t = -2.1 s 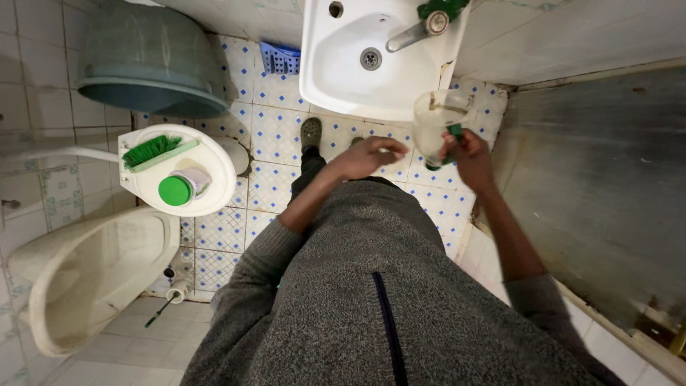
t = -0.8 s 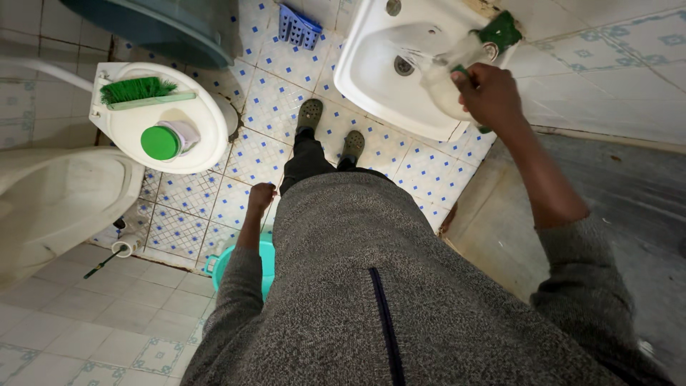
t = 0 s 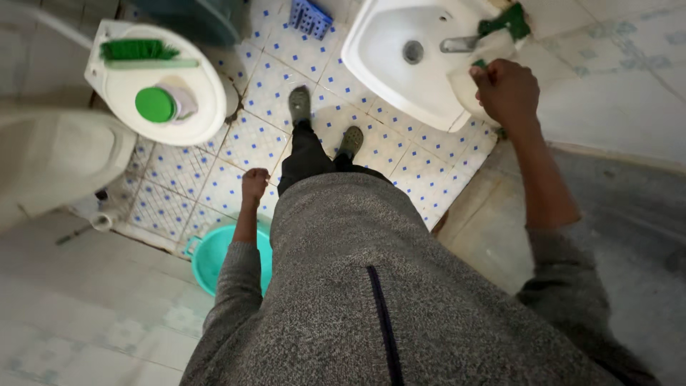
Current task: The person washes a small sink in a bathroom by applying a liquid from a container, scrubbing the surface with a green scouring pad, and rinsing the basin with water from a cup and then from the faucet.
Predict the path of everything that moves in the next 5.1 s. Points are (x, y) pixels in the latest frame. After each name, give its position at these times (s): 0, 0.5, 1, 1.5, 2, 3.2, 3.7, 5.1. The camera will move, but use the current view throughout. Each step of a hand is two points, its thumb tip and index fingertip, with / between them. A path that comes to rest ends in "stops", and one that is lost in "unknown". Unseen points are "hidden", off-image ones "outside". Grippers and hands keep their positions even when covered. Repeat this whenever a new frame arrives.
clear plastic jug with green handle: (479, 73) (290, 97) (188, 76) (104, 128) (184, 258) (200, 289) (215, 269) (145, 301)
turquoise plastic basin with handles: (225, 261) (225, 261) (225, 261) (225, 261) (225, 261) (225, 261) (225, 261) (223, 328)
left hand: (265, 168)/(269, 172) (233, 177)/(235, 175) (204, 146)/(201, 147) (171, 179)/(169, 174) (250, 261)/(248, 256) (257, 284)/(258, 280) (265, 268)/(278, 263) (265, 328)/(266, 329)
right hand: (474, 70)/(484, 88) (302, 100)/(301, 105) (208, 94)/(211, 85) (133, 140)/(119, 126) (198, 245)/(194, 243) (201, 282)/(206, 279) (217, 263)/(220, 260) (141, 293)/(145, 295)

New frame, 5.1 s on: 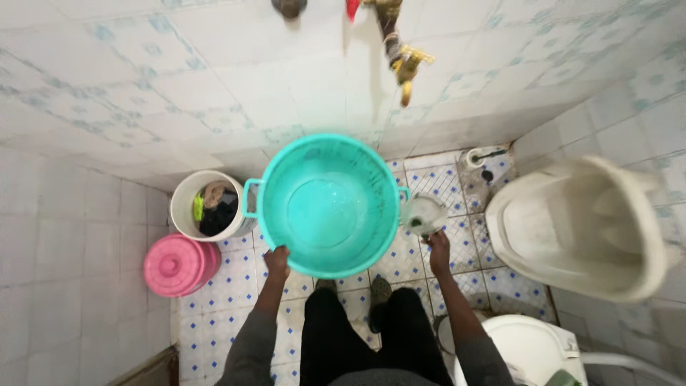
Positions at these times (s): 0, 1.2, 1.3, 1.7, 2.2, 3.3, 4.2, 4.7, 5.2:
clear plastic jug with green handle: (423, 216) (364, 255) (361, 254) (341, 257) (319, 252) (305, 226) (300, 223) (322, 233) (331, 238)
turquoise plastic basin with handles: (328, 206) (226, 214) (216, 213) (171, 241) (134, 277) (121, 297) (91, 318) (88, 313) (147, 274)
left hand: (287, 244)/(284, 243) (182, 312)/(174, 308) (173, 313)/(165, 312) (135, 341)/(123, 343) (92, 362)/(83, 372) (54, 346)/outside (36, 371)/(14, 364) outside (96, 375)/(80, 368)
right hand: (433, 228)/(428, 222) (378, 262)/(377, 261) (377, 262)/(375, 263) (359, 262)/(362, 264) (337, 252)/(339, 255) (322, 231)/(327, 233) (319, 231)/(322, 233) (343, 245)/(336, 244) (349, 251)/(342, 246)

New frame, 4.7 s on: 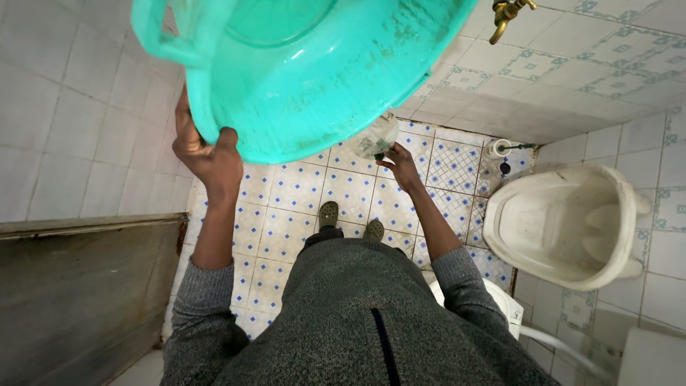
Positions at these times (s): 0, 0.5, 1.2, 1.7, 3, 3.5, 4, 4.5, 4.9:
clear plastic jug with green handle: (374, 135) (378, 144) (423, 153) (428, 139) (424, 157) (498, 255) (443, 371) outside outside
turquoise plastic basin with handles: (311, 56) (324, 60) (304, 108) (353, 134) (381, 138) (424, 189) (424, 189) hidden hidden
left hand: (228, 129)/(217, 92) (241, 134)/(237, 122) (282, 188)/(273, 180) (325, 173)/(321, 172) (367, 157)/(365, 158) (448, 204)/(447, 206) (461, 289)/(456, 289) (399, 319)/(394, 315) outside/(359, 385)
right hand: (387, 150)/(381, 148) (389, 158)/(383, 153) (430, 173)/(428, 166) (431, 156)/(431, 154) (423, 172)/(424, 169) (482, 266)/(481, 266) (423, 359)/(421, 358) outside outside

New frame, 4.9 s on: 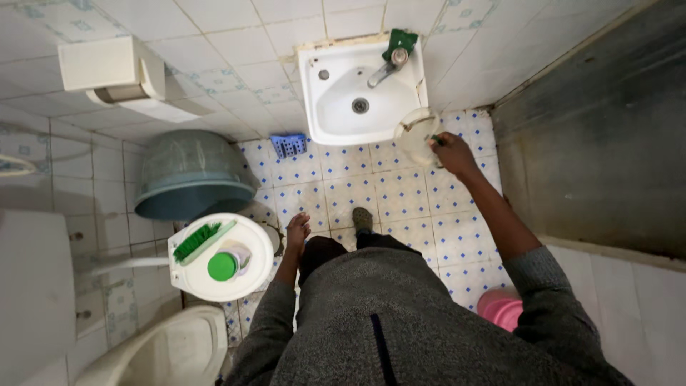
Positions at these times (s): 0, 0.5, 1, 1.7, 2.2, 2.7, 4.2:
clear plastic jug with green handle: (418, 136) (365, 128) (375, 102) (390, 87) (345, 73) (348, 81) (334, 109)
green scouring pad: (401, 42) (401, 42) (401, 42) (401, 42) (399, 42) (414, 71) (420, 100)
left hand: (306, 212)/(307, 208) (294, 156)/(298, 156) (335, 160)/(340, 158) (397, 94)/(385, 103) (355, 93)/(351, 100) (354, 100)/(348, 105) (332, 125)/(323, 130)
right hand: (429, 143)/(434, 147) (372, 125)/(376, 133) (381, 103)/(385, 112) (390, 124)/(395, 107) (421, 45)/(406, 38) (423, 80)/(419, 78) (418, 120)/(414, 100)

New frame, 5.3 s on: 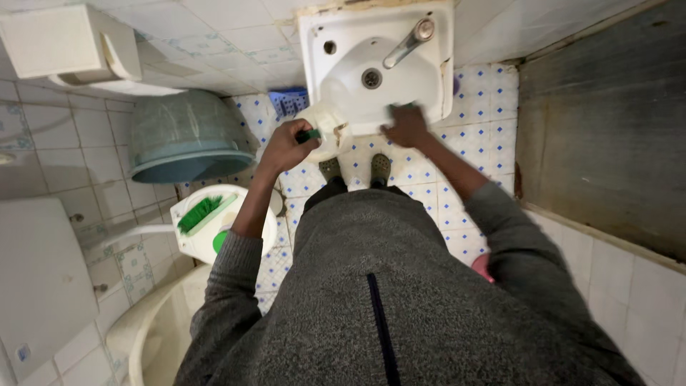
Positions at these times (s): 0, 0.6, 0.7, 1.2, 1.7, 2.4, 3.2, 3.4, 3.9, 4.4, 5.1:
clear plastic jug with green handle: (324, 131) (328, 116) (318, 118) (291, 125) (276, 91) (273, 76) (354, 52) (366, 41) (352, 48) (323, 89) (315, 88)
green scouring pad: (399, 110) (364, 115) (380, 114) (340, 115) (321, 100) (321, 52) (376, 116) (432, 103) (393, 116) (404, 41) (410, 61)
left hand: (317, 143)/(309, 142) (315, 125)/(308, 121) (308, 128)/(299, 124) (282, 135)/(275, 132) (269, 96)/(260, 97) (264, 81)/(256, 81) (349, 52)/(334, 51) (363, 42)/(346, 39) (339, 46)/(337, 53) (308, 103)/(306, 104) (302, 106)/(299, 106)
right hand: (382, 130)/(393, 112) (356, 136)/(360, 122) (372, 137)/(372, 112) (343, 143)/(344, 118) (315, 146)/(323, 106) (313, 93)/(312, 61) (357, 144)/(364, 117) (404, 126)/(418, 104) (401, 135)/(388, 122) (402, 66)/(395, 47) (414, 86)/(409, 74)

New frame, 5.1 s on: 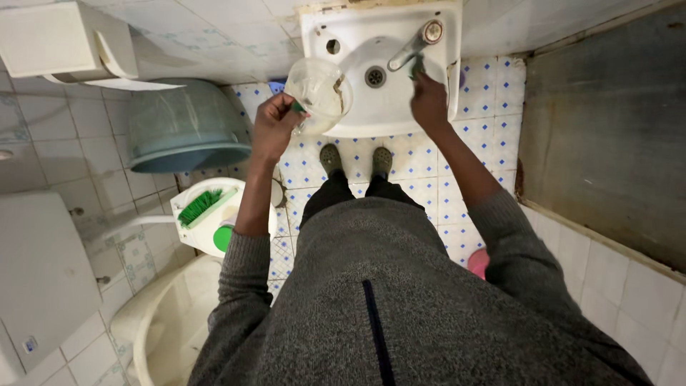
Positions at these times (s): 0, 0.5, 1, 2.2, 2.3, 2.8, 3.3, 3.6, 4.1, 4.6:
clear plastic jug with green handle: (316, 94) (314, 95) (323, 84) (329, 61) (331, 64) (323, 64) (339, 63) (369, 58) (404, 42) (381, 68)
green scouring pad: (416, 65) (411, 40) (402, 46) (401, 50) (407, 46) (412, 74) (418, 50) (424, 104) (441, 95) (434, 66)
left hand: (303, 113)/(300, 112) (297, 116)/(296, 116) (311, 99)/(310, 97) (313, 78)/(311, 79) (311, 80)/(310, 79) (306, 80)/(302, 82) (318, 74)/(318, 75) (355, 60)/(346, 64) (404, 37)/(385, 34) (383, 66)/(366, 64)
right hand: (419, 86)/(414, 73) (417, 67)/(410, 56) (407, 76)/(394, 59) (407, 87)/(395, 61) (408, 73)/(401, 49) (421, 79)/(423, 67) (406, 64)/(407, 59) (429, 108)/(430, 96) (451, 99)/(450, 88) (445, 67)/(444, 54)

